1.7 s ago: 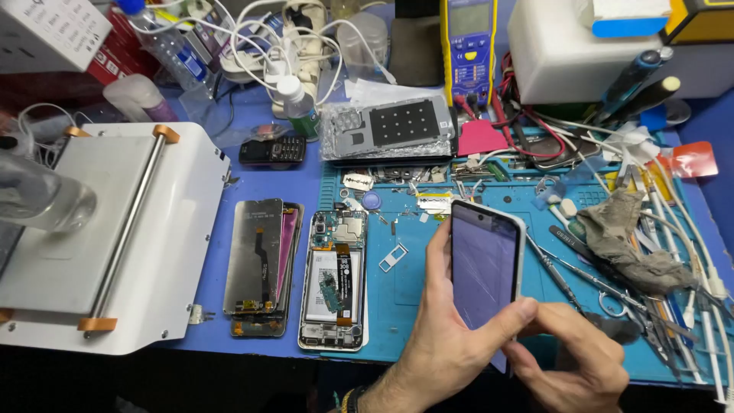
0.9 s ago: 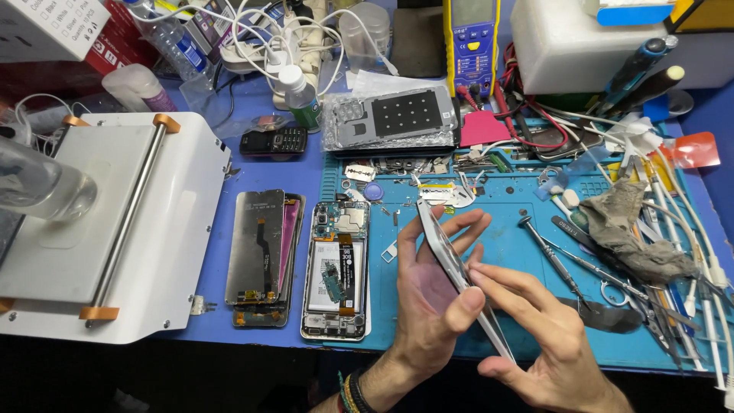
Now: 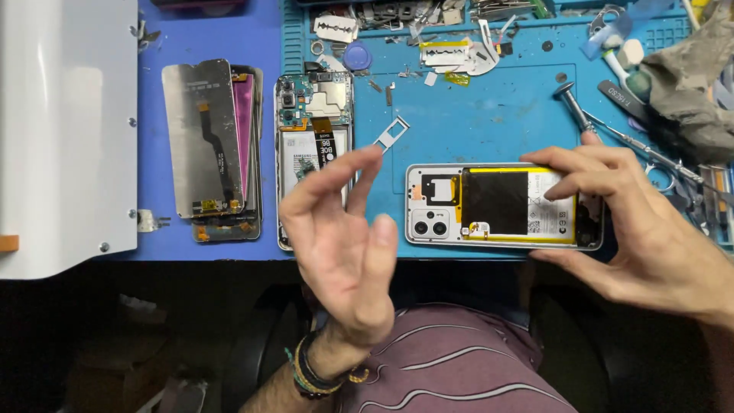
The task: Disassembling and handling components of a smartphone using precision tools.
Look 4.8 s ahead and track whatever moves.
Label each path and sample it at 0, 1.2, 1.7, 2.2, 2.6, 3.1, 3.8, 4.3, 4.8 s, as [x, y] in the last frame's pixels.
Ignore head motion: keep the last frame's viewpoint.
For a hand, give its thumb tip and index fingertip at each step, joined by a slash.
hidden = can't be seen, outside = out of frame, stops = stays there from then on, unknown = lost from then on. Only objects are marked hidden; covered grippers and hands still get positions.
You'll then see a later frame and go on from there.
white smartphone with yellow-edged battery: [505, 206] [469, 219] stops
slim dark precision screwdriver: [591, 135] [650, 175] [646, 172] [626, 199] [615, 215] [634, 210] [619, 206] [628, 224] [616, 213]
left hand: [389, 228]/[338, 166] [507, 245]/[481, 187] [509, 243]/[486, 187] [551, 231]/[577, 210] [604, 257]/[616, 187] [588, 229]/[585, 206] [540, 220]/[549, 212] [548, 218]/[549, 215] [548, 219]/[549, 212]
right hand: [546, 263]/[557, 194] [694, 182]/[683, 169] [657, 184]/[661, 169] [642, 208]/[627, 199] [634, 205]/[681, 199] [656, 194]/[685, 185] [655, 195]/[669, 173] [623, 221]/[703, 212] [624, 212]/[681, 193]

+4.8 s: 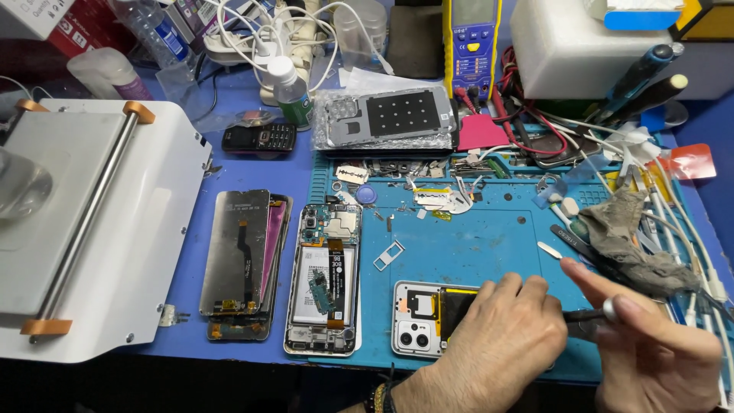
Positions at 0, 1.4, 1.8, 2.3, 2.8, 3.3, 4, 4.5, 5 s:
slim dark precision screwdriver: [580, 315] [632, 322] [634, 319] [672, 333] [610, 293] [587, 307] stops
brown-handled screwdriver with cream cap: [649, 98] [649, 98] [649, 98] [649, 98] [649, 98] [649, 98] [651, 95] [671, 89] [689, 244]
left hand: [539, 325]/[539, 319] [539, 327]/[535, 323] [548, 320]/[537, 317] [529, 326]/[534, 310] [539, 342]/[525, 313] [532, 347]/[523, 316] [530, 355]/[521, 327] [524, 356]/[518, 328] [523, 341]/[516, 317]
right hand: [601, 323]/[637, 308] [699, 313]/[685, 290] [664, 310]/[712, 292] [694, 327]/outside [592, 285]/[623, 266] [670, 120]/outside [645, 102]/[681, 67] [665, 92]/[700, 69] outside/[694, 236]

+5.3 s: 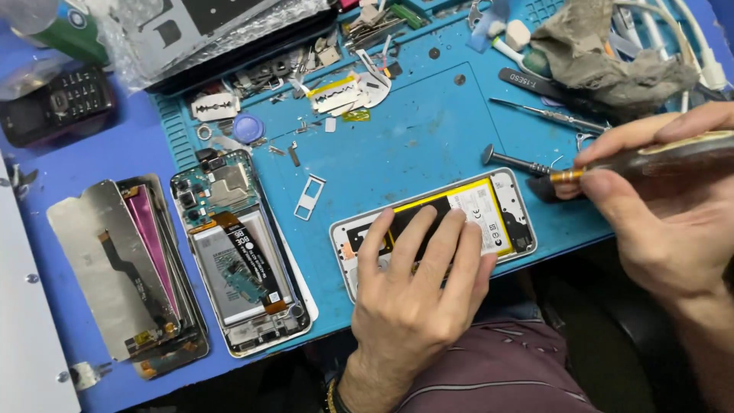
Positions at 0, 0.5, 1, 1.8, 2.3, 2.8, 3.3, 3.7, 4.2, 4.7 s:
slim dark precision screwdriver: [539, 170] [539, 170] [539, 170] [539, 170] [639, 135] [613, 143] [588, 174] [573, 178] [546, 183] [558, 169]
brown-handled screwdriver with cream cap: [648, 163] [623, 179] [622, 177] [574, 146] [553, 127] stops
left hand: [484, 249]/[473, 224] [485, 246]/[474, 221] [485, 247]/[473, 222] [486, 250]/[474, 225] [487, 247]/[477, 222] [487, 248]/[476, 223] [487, 252]/[475, 224] [493, 267]/[481, 237] [484, 272]/[470, 243] [483, 271]/[470, 243]
right hand: [592, 178]/[666, 134] [555, 194]/[605, 159] [554, 186]/[602, 156] [577, 155]/[572, 105] [614, 145]/[574, 133] [583, 157]/[676, 72] [571, 187]/[650, 150] [568, 193]/[612, 143] [553, 199]/[578, 164] [574, 176]/[591, 125]

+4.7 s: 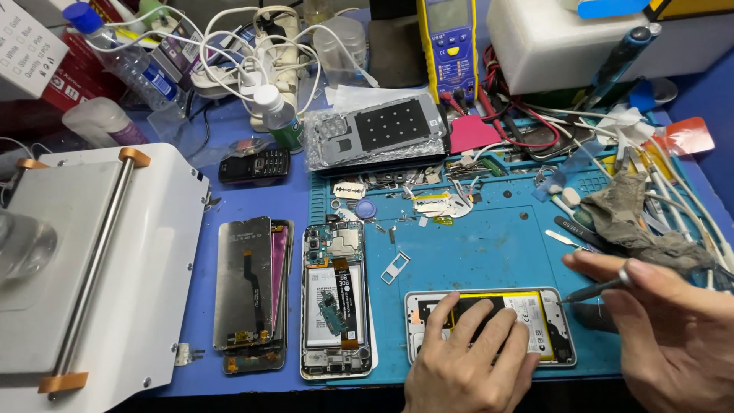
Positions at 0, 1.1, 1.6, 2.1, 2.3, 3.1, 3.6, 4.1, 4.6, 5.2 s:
slim dark precision screwdriver: [599, 288] [605, 290] [606, 290] [616, 271] [605, 274] [626, 263] [576, 279] [568, 283] stops
brown-handled screwdriver with cream cap: [596, 257] [596, 257] [596, 257] [596, 257] [596, 257] [596, 257] [596, 257] [651, 261] [652, 297] [646, 296]
left hand: [530, 356]/[522, 329] [533, 355]/[523, 325] [535, 352]/[524, 325] [534, 344]/[524, 318] stops
right hand: [614, 299]/[623, 259] [622, 293]/[657, 267] [611, 301]/[643, 269] [618, 281]/[615, 238] [617, 275]/[632, 244] [631, 270]/[657, 234] [585, 293]/[580, 272] [657, 280]/[657, 224] [616, 311]/[648, 278] [607, 312]/[641, 277]

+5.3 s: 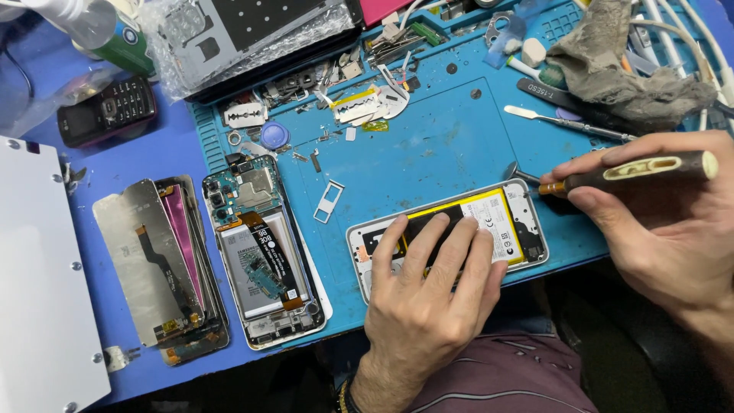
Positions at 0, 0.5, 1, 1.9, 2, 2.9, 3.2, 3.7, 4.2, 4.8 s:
brown-handled screwdriver with cream cap: [631, 176] [628, 179] [624, 180] [643, 185] [644, 185] [623, 186] [632, 183] [659, 175] [626, 187] [635, 193]
left hand: [495, 259]/[483, 233] [495, 259]/[484, 234] [495, 258]/[484, 232] [524, 227]/[510, 190] [527, 213]/[513, 209] [265, 13]/[260, 18] outside [479, 271]/[455, 226] [525, 255]/[497, 214] [528, 241]/[503, 194]
right hand: [578, 196]/[624, 146] [577, 203]/[620, 153] [569, 206]/[617, 157] [579, 207]/[644, 156] [577, 211]/[639, 158] [573, 210]/[620, 157] [576, 200]/[631, 151] [598, 189]/[653, 143] [574, 206]/[619, 168] [588, 212]/[636, 170]

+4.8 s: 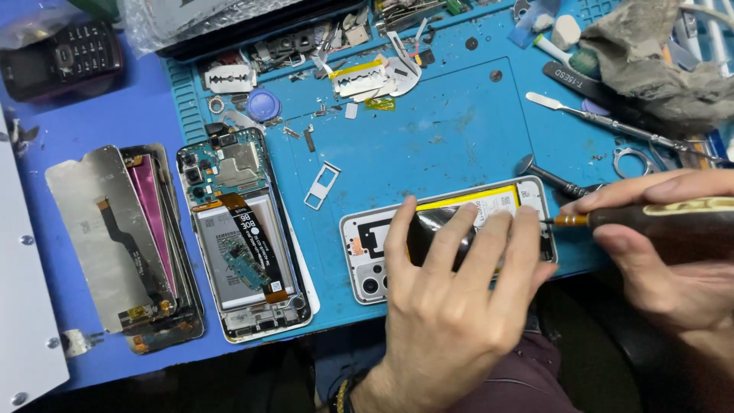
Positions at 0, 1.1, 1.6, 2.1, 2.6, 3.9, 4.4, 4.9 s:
slim dark precision screwdriver: [571, 188] [571, 188] [571, 188] [589, 198] [654, 199] hidden hidden [590, 247]
brown-handled screwdriver with cream cap: [665, 215] [683, 209] [653, 122] [601, 149] stops
left hand: [550, 260]/[530, 208] outside [512, 287]/[464, 204] [531, 263]/[489, 194] [525, 259]/[487, 194] [565, 271]/[588, 260] [564, 285]/[610, 228] [526, 241]/[530, 218]
right hand: [605, 226]/[667, 189] [617, 213]/[682, 176] [629, 159]/[683, 75] [577, 188]/[578, 171] [672, 180]/[660, 170] [575, 238]/[616, 229] [590, 242]/[655, 219] [605, 212]/[598, 193]

